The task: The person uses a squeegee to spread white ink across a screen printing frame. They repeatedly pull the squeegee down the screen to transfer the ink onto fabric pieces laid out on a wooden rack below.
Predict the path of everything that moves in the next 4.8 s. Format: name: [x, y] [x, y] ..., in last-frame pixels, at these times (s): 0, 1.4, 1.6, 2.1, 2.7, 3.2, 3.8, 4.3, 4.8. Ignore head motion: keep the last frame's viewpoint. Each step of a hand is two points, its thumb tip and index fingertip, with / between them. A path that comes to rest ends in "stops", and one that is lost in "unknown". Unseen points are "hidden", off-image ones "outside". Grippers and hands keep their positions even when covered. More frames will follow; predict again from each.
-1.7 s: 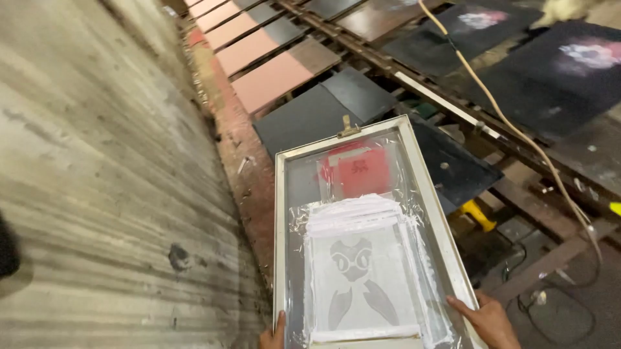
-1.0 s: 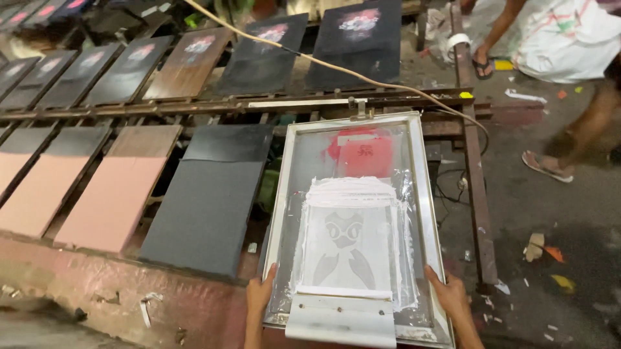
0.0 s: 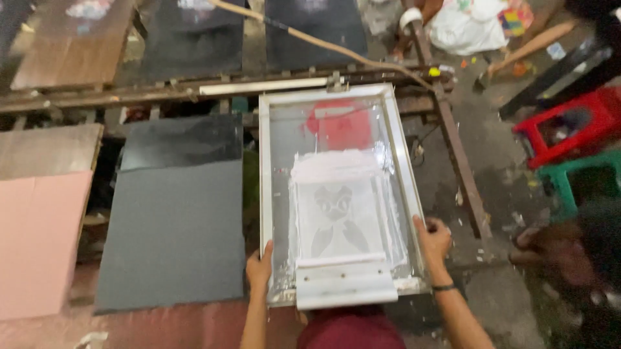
metal-handled squeegee: [345, 282] [348, 206] [339, 182] [350, 238] [345, 198] [356, 285] [347, 214] [353, 250] [358, 285]
left hand: [270, 242]/[261, 251] [315, 203]/[316, 195] [309, 178]/[308, 175] [310, 231]/[315, 228] [313, 203]/[314, 194] [318, 278]/[320, 272] [311, 202]/[313, 197] [309, 236]/[314, 228] [312, 270]/[317, 266]
right hand: [416, 218]/[425, 221] [372, 204]/[367, 195] [364, 177]/[358, 171] [373, 224]/[362, 218] [372, 196]/[362, 191] [376, 268]/[369, 264] [370, 202]/[361, 196] [372, 232]/[362, 225] [374, 267]/[365, 261]

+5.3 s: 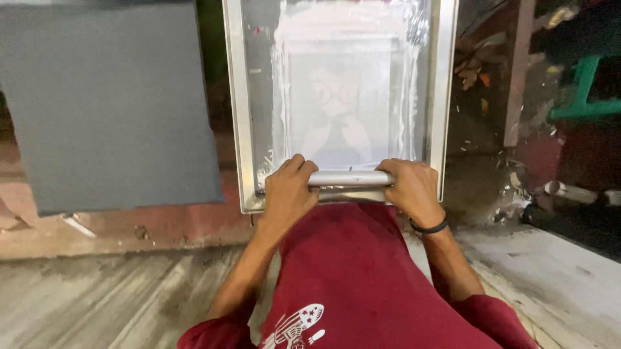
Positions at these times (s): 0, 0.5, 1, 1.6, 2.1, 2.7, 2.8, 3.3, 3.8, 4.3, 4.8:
metal screen printing frame: [340, 53] [345, 66] [341, 62] [142, 80] [152, 75] [164, 63] stops
metal-handled squeegee: [351, 178] [428, 95] [412, 92] [134, 108] [152, 92] [66, 69] [79, 88] [85, 102] [77, 180] [58, 77] [75, 137]
left hand: [311, 185]/[315, 173] [251, 110]/[244, 121] [219, 106]/[215, 114] outside outside [32, 77]/[19, 68] [50, 102]/[40, 94] [47, 121]/[34, 106] [37, 200]/[32, 186] [12, 87]/[2, 80] [37, 151]/[29, 143]
right hand: [393, 185]/[380, 175] [420, 122]/[428, 118] [404, 117]/[419, 112] [124, 134]/[165, 121] [141, 116]/[174, 103] [109, 81]/[92, 60] [117, 104]/[105, 79] [142, 117]/[130, 103] [124, 190]/[106, 177] [116, 93]/[100, 82] [118, 148]/[104, 142]

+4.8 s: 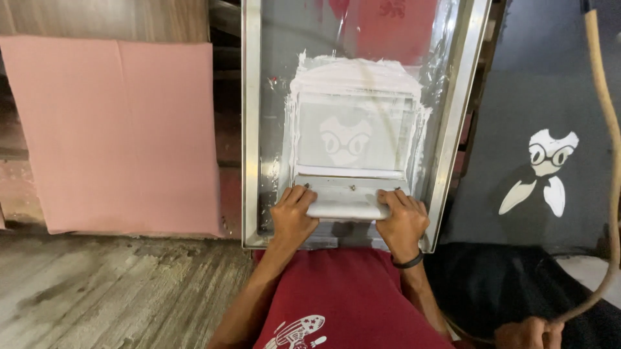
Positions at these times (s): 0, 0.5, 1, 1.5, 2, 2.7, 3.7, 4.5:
metal screen printing frame: [359, 97] [359, 97] [362, 99] [358, 108] [352, 117] [356, 98] stops
metal-handled squeegee: [349, 196] [348, 235] [382, 190] [421, 164] [436, 177] [449, 150] [321, 181] [346, 205]
left hand: [309, 205]/[314, 201] [308, 241]/[314, 241] [300, 219]/[264, 180] [247, 165]/[242, 177] [251, 182]/[257, 198] [247, 152]/[243, 156] [323, 233]/[310, 226] [304, 212]/[306, 205]
right hand: [385, 209]/[379, 204] [380, 243]/[376, 245] [397, 222]/[417, 203] [415, 191]/[431, 179] [443, 204]/[454, 186] [435, 174]/[445, 167] [334, 141]/[334, 147] [380, 218]/[377, 209]

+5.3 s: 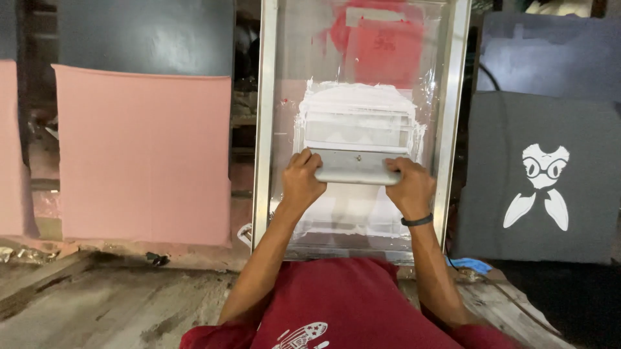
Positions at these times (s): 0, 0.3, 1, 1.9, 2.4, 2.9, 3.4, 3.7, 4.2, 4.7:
metal screen printing frame: [359, 121] [359, 121] [359, 121] [348, 121] [383, 148] [352, 121] [350, 111] stops
metal-handled squeegee: [358, 165] [355, 194] [351, 247] [416, 160] [444, 181] [422, 146] [359, 116] [345, 221] [350, 174] [356, 121]
left hand: [316, 172]/[319, 171] [313, 204]/[316, 200] [314, 251]/[315, 249] [257, 172]/[251, 184] [287, 189]/[280, 199] [257, 156]/[243, 159] [314, 123]/[317, 109] [305, 229]/[310, 221] [314, 185]/[314, 175] [313, 122]/[316, 117]
right hand: [392, 177]/[389, 170] [388, 203]/[386, 200] [383, 252]/[379, 251] [412, 192]/[426, 181] [451, 210]/[468, 202] [426, 173]/[443, 163] [391, 131]/[391, 115] [382, 230]/[377, 218] [387, 193]/[381, 179] [396, 133]/[392, 126]

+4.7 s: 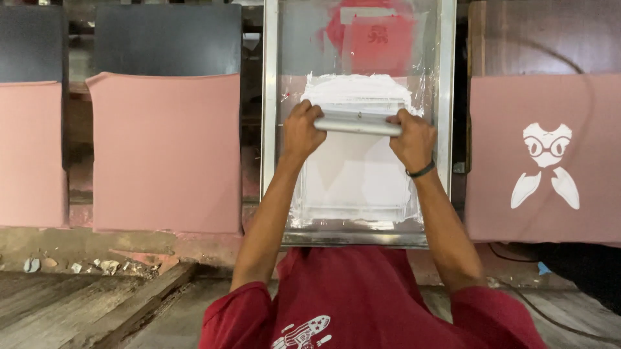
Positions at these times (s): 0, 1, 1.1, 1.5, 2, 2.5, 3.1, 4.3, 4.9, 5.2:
metal screen printing frame: [358, 109] [358, 109] [358, 109] [358, 109] [350, 121] [338, 115] [314, 99] [321, 94] stops
metal-handled squeegee: [358, 121] [350, 204] [350, 212] [351, 226] [413, 144] [401, 136] [374, 99] [319, 105] [306, 188] [311, 127]
left hand: [318, 124]/[320, 119] [313, 211]/[316, 208] [314, 217]/[317, 215] [314, 233]/[316, 228] [264, 156]/[261, 166] [244, 148]/[242, 157] [221, 123]/[220, 132] [304, 75]/[311, 72] [263, 200]/[265, 191] [281, 134]/[278, 122]
right hand: [397, 130]/[393, 124] [385, 221]/[383, 212] [386, 226]/[383, 219] [386, 238]/[384, 230] [413, 172]/[428, 162] [395, 162]/[414, 152] [362, 124]/[394, 117] [325, 137]/[339, 125] [346, 199]/[334, 186] [342, 137]/[343, 123]

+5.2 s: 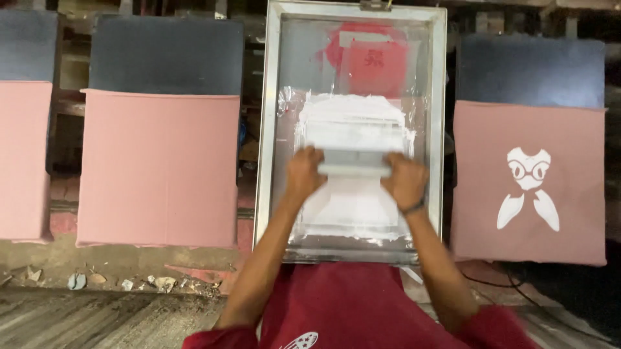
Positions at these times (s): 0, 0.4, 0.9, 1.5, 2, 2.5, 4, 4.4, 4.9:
metal screen printing frame: [353, 131] [353, 131] [353, 131] [353, 131] [347, 135] [329, 128] [328, 118] stops
metal-handled squeegee: [355, 163] [354, 184] [352, 159] [346, 226] [388, 167] [393, 146] [316, 212] [323, 113] [313, 201]
left hand: [323, 169]/[321, 156] [323, 189]/[318, 178] [317, 166]/[318, 162] [311, 232]/[312, 230] [271, 175]/[249, 165] [241, 154]/[239, 163] [275, 225]/[280, 218] [285, 116]/[286, 108] [275, 212]/[277, 207]
right hand: [387, 173]/[389, 160] [385, 197]/[388, 182] [391, 170]/[383, 164] [383, 232]/[378, 230] [401, 195]/[415, 184] [389, 169]/[402, 166] [351, 224]/[344, 210] [357, 122]/[357, 112] [343, 211]/[341, 206]

